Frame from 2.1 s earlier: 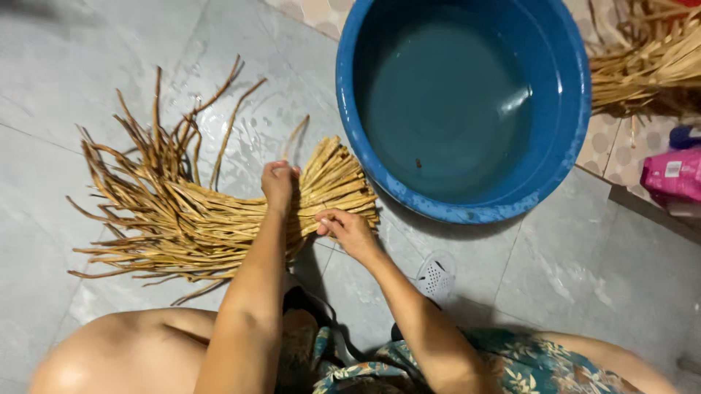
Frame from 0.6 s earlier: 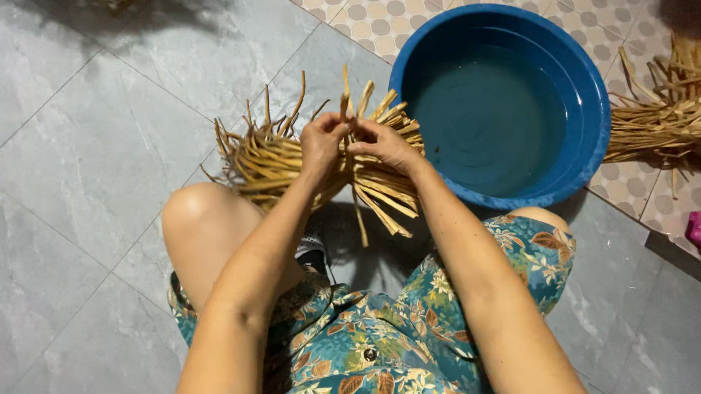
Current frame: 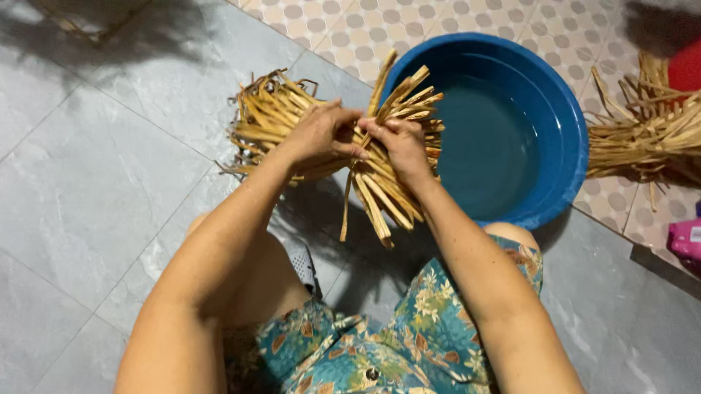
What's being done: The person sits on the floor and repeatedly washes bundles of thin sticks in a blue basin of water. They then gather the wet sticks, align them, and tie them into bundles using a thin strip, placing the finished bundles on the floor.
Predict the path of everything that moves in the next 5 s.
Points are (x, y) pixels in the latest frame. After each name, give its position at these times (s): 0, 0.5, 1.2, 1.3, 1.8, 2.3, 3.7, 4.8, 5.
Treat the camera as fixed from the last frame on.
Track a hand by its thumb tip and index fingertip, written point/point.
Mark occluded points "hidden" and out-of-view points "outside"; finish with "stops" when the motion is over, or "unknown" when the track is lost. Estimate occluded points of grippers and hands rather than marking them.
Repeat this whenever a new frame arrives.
wet bundle of straw sticks: (340, 142) (352, 141) (353, 143) (355, 148) (365, 158) (371, 157) (378, 161) (398, 184) (398, 182)
left hand: (365, 156)/(363, 112) (364, 132)/(363, 114) (378, 132)/(374, 126) (380, 132)/(374, 129) (394, 140)/(388, 137) (397, 136)/(392, 134) (403, 138)/(402, 133) (427, 163)/(425, 160) (423, 164)/(423, 157)
right hand: (370, 127)/(366, 123) (360, 121)/(355, 116) (373, 109)/(367, 106) (375, 108)/(369, 99) (402, 124)/(381, 101) (414, 126)/(418, 124) (419, 137)/(429, 138) (419, 166)/(433, 169) (421, 152)/(425, 152)

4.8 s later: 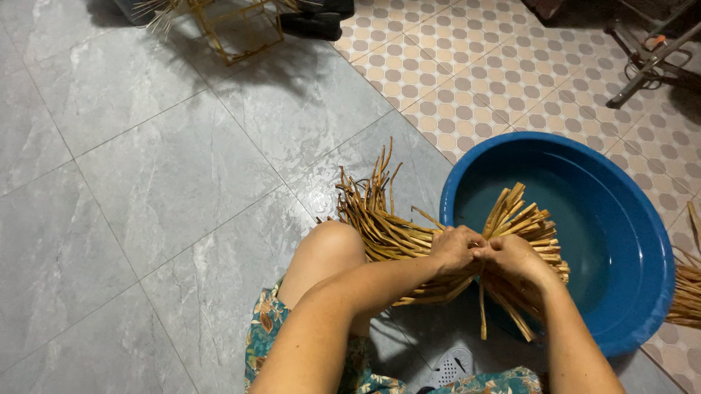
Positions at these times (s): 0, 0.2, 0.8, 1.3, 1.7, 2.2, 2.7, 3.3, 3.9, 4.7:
wet bundle of straw sticks: (449, 263) (450, 261) (435, 260) stops
left hand: (486, 253)/(485, 248) (481, 252)/(483, 244) (477, 266)/(475, 258) (479, 265)/(477, 251) (478, 259)/(467, 252) (466, 261)/(465, 251) (462, 260)/(460, 254) (464, 263)/(473, 252) (477, 262)/(468, 258) (476, 258)/(467, 237)
right hand: (477, 253)/(490, 260) (483, 240)/(487, 241) (467, 266)/(488, 273) (470, 245)/(486, 259) (493, 251)/(495, 254) (495, 259)/(494, 258) (472, 256)/(490, 259) (480, 262)/(490, 267) (480, 257)/(477, 260) (538, 238)/(539, 233)

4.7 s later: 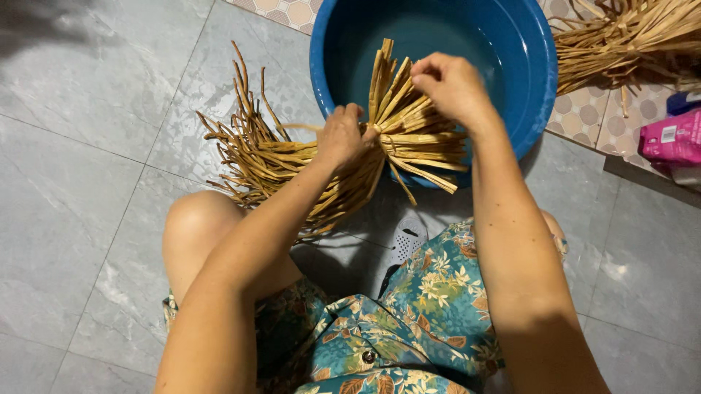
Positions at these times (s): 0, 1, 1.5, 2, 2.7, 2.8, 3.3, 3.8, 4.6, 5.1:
wet bundle of straw sticks: (334, 155) (309, 74) (273, 80) (252, 75) (321, 39) (343, 33) (691, 180) outside (515, 318) (521, 257)
left hand: (374, 130)/(358, 113) (291, 21)/outside (257, 45)/(244, 38) (145, 30)/(93, 32) (282, 101)/outside (316, 117)/outside (305, 67)/(278, 8) (322, 66)/(303, 18) (334, 128)/(332, 94) (318, 172)/(343, 130)
right hand: (415, 79)/(416, 72) (353, 119)/(386, 36) (327, 101)/(321, 33) (295, 125)/(329, 11) (329, 26)/outside (365, 7)/outside outside (671, 392)/outside (507, 324)/(507, 321) (548, 220)/(552, 212)

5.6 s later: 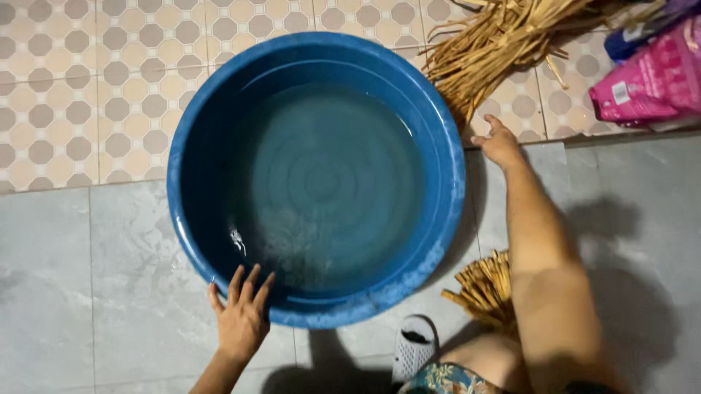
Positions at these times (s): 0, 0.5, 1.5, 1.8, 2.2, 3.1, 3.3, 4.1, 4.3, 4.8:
dry bundle of straw sticks: (509, 38) (509, 38) (620, 79) (612, 38) (280, 305) (45, 371) (46, 372) (133, 295) (130, 277) (135, 285)
left hand: (261, 302)/(270, 274) (253, 317)/(265, 291) (287, 305)/(282, 246) (299, 289)/(287, 245) (236, 367)/(205, 317) outside outside (62, 379)/(108, 292) (166, 330)/(136, 288) (163, 341)/(125, 291)
right hand: (471, 139)/(487, 114) (451, 104)/(466, 91) outside outside unknown

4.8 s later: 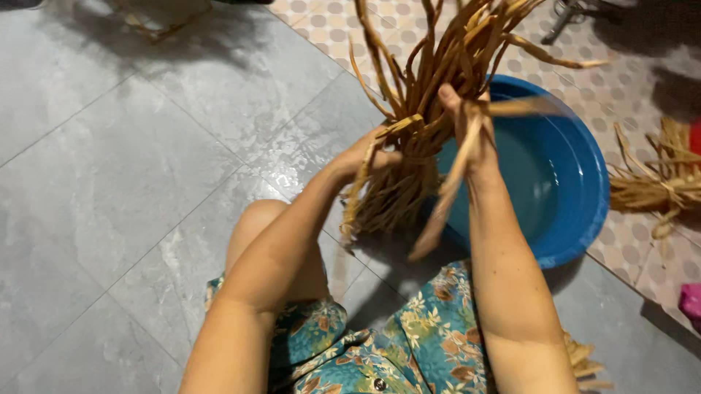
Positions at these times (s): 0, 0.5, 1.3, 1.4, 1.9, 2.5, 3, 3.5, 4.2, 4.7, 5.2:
dry bundle of straw sticks: (425, 126) (384, 113) (393, 142) (393, 144) (377, 135) (357, 131) (341, 131) (348, 134) (340, 127) (341, 127) (349, 131)
thin straw tying strip: hidden hidden hidden hidden hidden (366, 154) (355, 154) (366, 155) (372, 151) (378, 145) (391, 142)
left hand: (403, 163)/(415, 124) (392, 110)/(395, 101) (388, 114)/(404, 122) (392, 120)/(395, 119) (376, 124)/(386, 111) (332, 97)/(363, 90) (298, 78)/(334, 72) (322, 82)/(350, 83) (324, 85)/(345, 90) (324, 87)/(342, 90) (341, 88)/(349, 95)
right hand: (432, 94)/(437, 86) (405, 127)/(423, 79) (455, 100)/(426, 96) (435, 103)/(420, 97) (374, 150)/(379, 105) (392, 158)/(386, 137) (380, 157)/(381, 143) (381, 158)/(382, 154) (393, 156)/(396, 166) (398, 146)/(406, 150) (404, 141)/(405, 136)

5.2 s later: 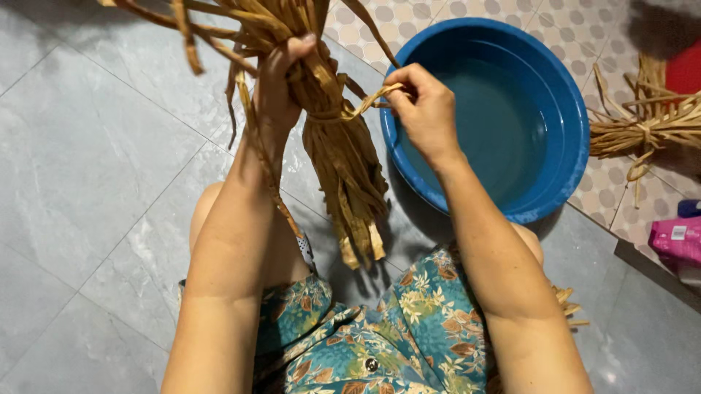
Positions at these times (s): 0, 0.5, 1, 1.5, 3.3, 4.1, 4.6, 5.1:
wet bundle of straw sticks: (566, 309) (566, 309) (566, 309) (566, 309) hidden hidden (486, 362) (484, 375)
dry bundle of straw sticks: (318, 93) (319, 89) (301, 71) (316, 96) (249, 59) (258, 163) (326, 145) (326, 145)
thin straw tying strip: (367, 103) (345, 109) (308, 135) (360, 107) (514, 95) (619, 161) hidden hidden
left hand: (303, 41)/(313, 50) (308, 35)/(314, 45) (276, 20)/(288, 26) (287, 30)/(314, 31) (106, 33)/(126, 14) (178, 180)/(182, 181) (323, 123)/(328, 111) (373, 184)/(380, 165)
right hand: (381, 100)/(381, 94) (365, 120)/(363, 102) (316, 178)/(314, 173) (373, 98)/(378, 98) (576, 79)/(575, 83) outside/(698, 179) (509, 319)/(515, 322) (484, 387)/outside

